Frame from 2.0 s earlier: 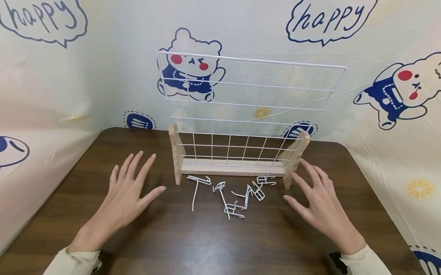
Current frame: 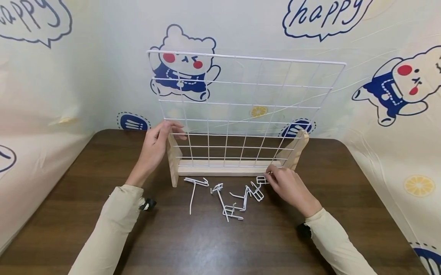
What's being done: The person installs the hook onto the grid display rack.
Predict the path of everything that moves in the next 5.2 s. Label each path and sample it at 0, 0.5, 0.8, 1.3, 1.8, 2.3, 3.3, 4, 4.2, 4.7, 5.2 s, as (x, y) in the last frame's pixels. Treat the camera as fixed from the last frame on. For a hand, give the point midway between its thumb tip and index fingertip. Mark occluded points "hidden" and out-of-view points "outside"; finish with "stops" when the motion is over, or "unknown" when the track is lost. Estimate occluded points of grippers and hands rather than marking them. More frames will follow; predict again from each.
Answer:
short white wire hook: (263, 180) (264, 184) (267, 184) (264, 190) (265, 183) (269, 179) (280, 163) (289, 152) (294, 147) (305, 132) (317, 115)
right hand: (260, 174) (260, 177) (266, 179) (257, 187) (259, 184) (263, 179) (276, 167) (288, 156) (293, 153) (306, 136) (318, 116)

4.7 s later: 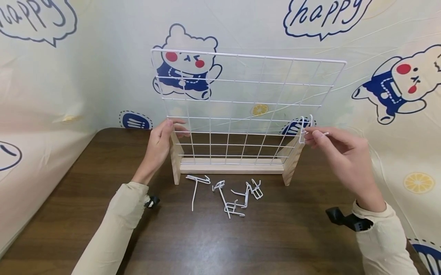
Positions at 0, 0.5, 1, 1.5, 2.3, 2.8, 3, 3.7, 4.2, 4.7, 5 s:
short white wire hook: (305, 130) (318, 113) (324, 98) (325, 91) (320, 99) stops
right hand: (306, 133) (319, 114) (324, 98) (324, 89) (315, 106) (296, 134) (283, 145) (258, 166) (252, 177) (250, 183) (250, 185)

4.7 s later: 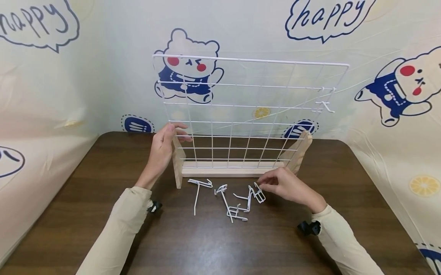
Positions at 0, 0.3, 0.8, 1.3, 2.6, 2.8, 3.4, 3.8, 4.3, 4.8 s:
short white wire hook: (258, 194) (259, 193) (261, 192) (263, 190) (266, 183) (267, 183) (270, 174) (277, 161) (285, 152) (291, 144)
right hand: (252, 186) (253, 189) (255, 192) (256, 189) (261, 181) (261, 180) (266, 173) (277, 162) (286, 155) (292, 145)

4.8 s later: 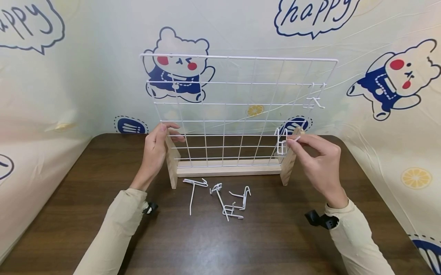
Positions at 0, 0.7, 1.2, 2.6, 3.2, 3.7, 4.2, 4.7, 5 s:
short white wire hook: (282, 141) (282, 127) (280, 126) (278, 132) stops
right hand: (283, 142) (283, 127) (280, 127) (283, 141) (261, 155) (241, 170) (230, 196) (225, 207) (223, 208)

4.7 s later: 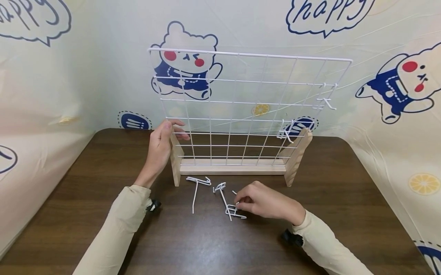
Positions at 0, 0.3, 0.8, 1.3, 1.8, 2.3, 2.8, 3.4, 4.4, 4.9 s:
short white wire hook: (234, 211) (234, 211) (238, 210) (246, 198) (262, 188) (262, 189) (260, 188) (263, 180) (255, 162) (256, 154)
right hand: (229, 207) (227, 207) (230, 205) (241, 193) (258, 183) (256, 183) (254, 186) (256, 181) (250, 163) (252, 156)

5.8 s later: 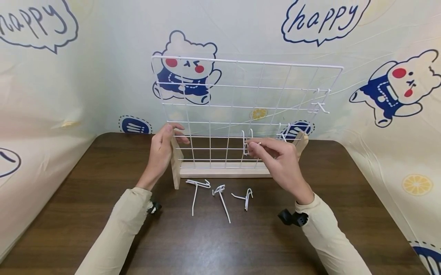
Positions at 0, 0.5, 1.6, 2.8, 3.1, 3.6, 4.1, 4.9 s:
short white wire hook: (248, 142) (245, 133) (242, 133) stops
right hand: (244, 146) (241, 138) (232, 136) (232, 172) (230, 183) (232, 191) (236, 201) (238, 201)

